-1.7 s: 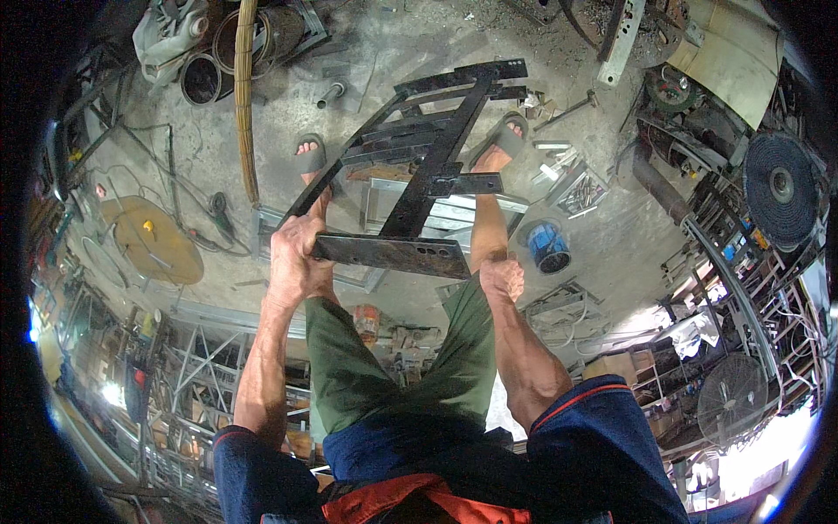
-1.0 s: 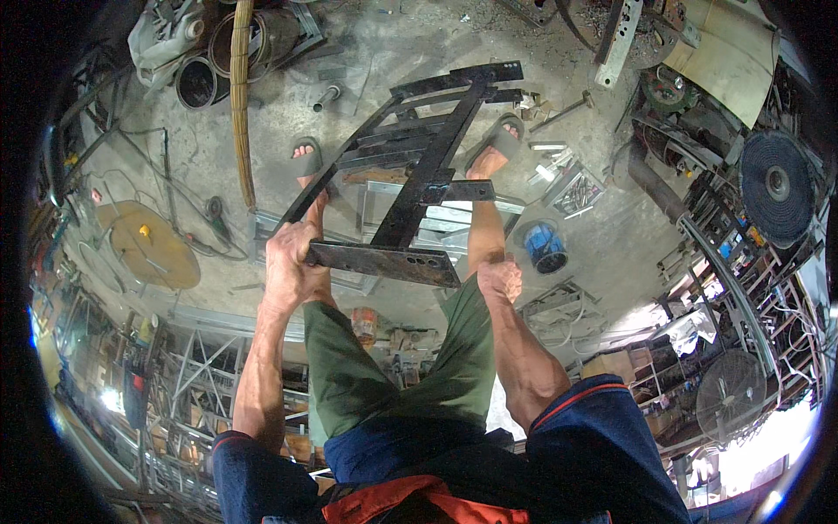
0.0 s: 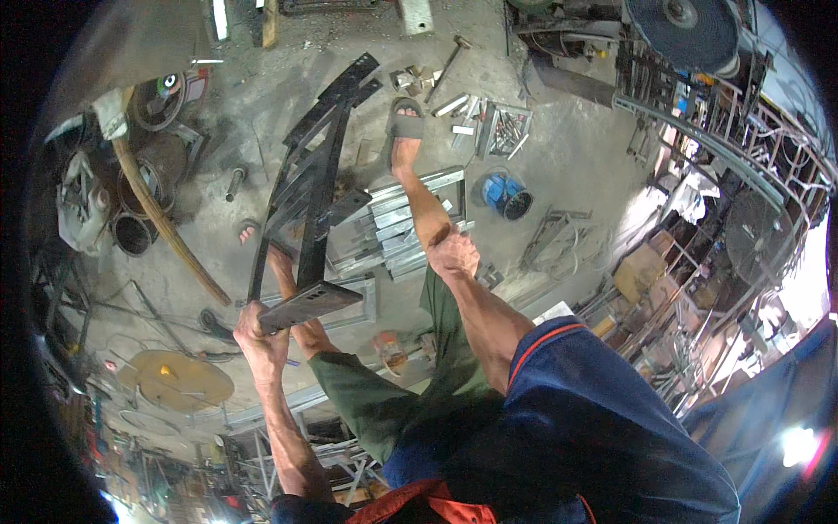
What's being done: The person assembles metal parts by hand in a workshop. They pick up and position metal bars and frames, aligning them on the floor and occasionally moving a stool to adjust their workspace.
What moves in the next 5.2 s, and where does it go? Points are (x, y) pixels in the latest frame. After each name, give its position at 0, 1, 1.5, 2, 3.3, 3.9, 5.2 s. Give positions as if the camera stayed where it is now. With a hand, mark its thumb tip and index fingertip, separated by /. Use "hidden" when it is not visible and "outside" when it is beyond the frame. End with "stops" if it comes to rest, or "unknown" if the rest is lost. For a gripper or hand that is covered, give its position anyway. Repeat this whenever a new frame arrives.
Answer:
black steel frame: (312, 196) (338, 159) (355, 130) (351, 150) (281, 483) (365, 446) (297, 457)
left hand: (280, 319)/(267, 317) (329, 211)/(316, 203) (344, 189)/(334, 176) (387, 187)/(374, 176) (305, 483)/(303, 479) (389, 453)/(395, 449) (309, 462)/(314, 460)
right hand: (436, 242)/(455, 235) (437, 234)/(453, 230) (437, 227)/(456, 222) (455, 214)/(475, 194) (272, 249)/(288, 224) (148, 375)/(146, 362) (192, 467)/(187, 460)

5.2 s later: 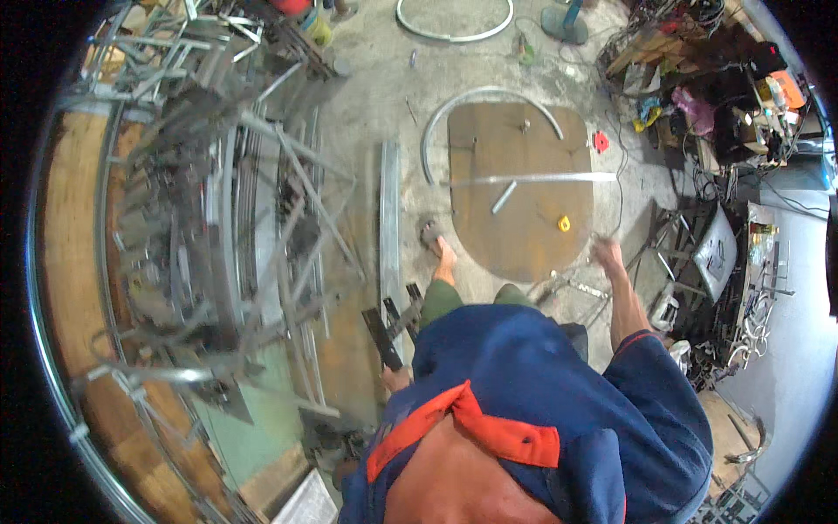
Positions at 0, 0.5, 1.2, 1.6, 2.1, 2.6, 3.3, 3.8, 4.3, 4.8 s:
black steel frame: (393, 327) (362, 280) (334, 155) (348, 81) (367, 38) (357, 22) outside outside stops
left hand: (405, 366)/(398, 368) (368, 313)/(361, 314) (324, 179)/(316, 182) (337, 93)/(329, 98) (354, 40)/(348, 43) (357, 16)/(353, 21) outside outside outside outside
right hand: (594, 244)/(593, 239) (570, 232)/(568, 231) (546, 82)/(544, 83) (503, 2)/(503, 4) (533, 7)/(534, 12) outside outside outside outside outside

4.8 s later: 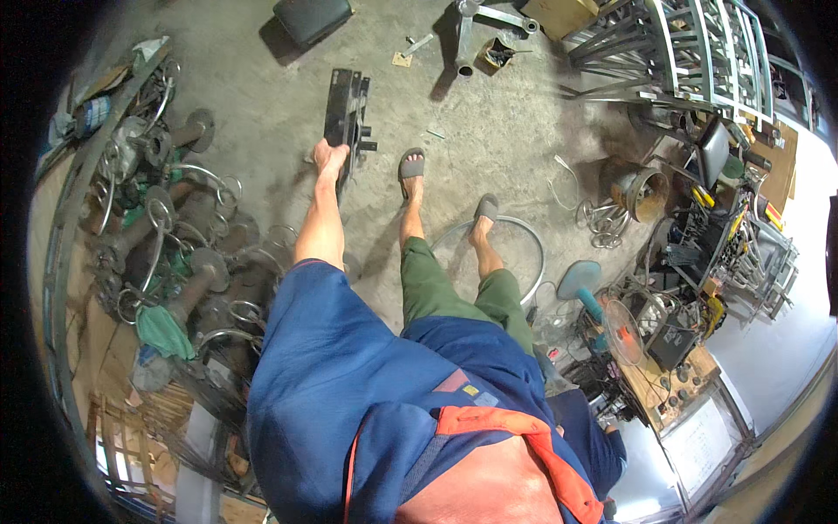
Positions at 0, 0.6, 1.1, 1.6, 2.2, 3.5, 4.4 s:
left hand: (349, 148)/(340, 143) (353, 151)/(324, 139) (363, 155)/(316, 142) (361, 171)/(322, 160) (578, 261)/(589, 211) (357, 207)/(351, 204) (365, 210)/(359, 208)
right hand: (552, 385)/(548, 382) (550, 397)/(545, 395) (556, 393)/(552, 391) (590, 335)/(589, 329) (633, 204)/(575, 175) unknown

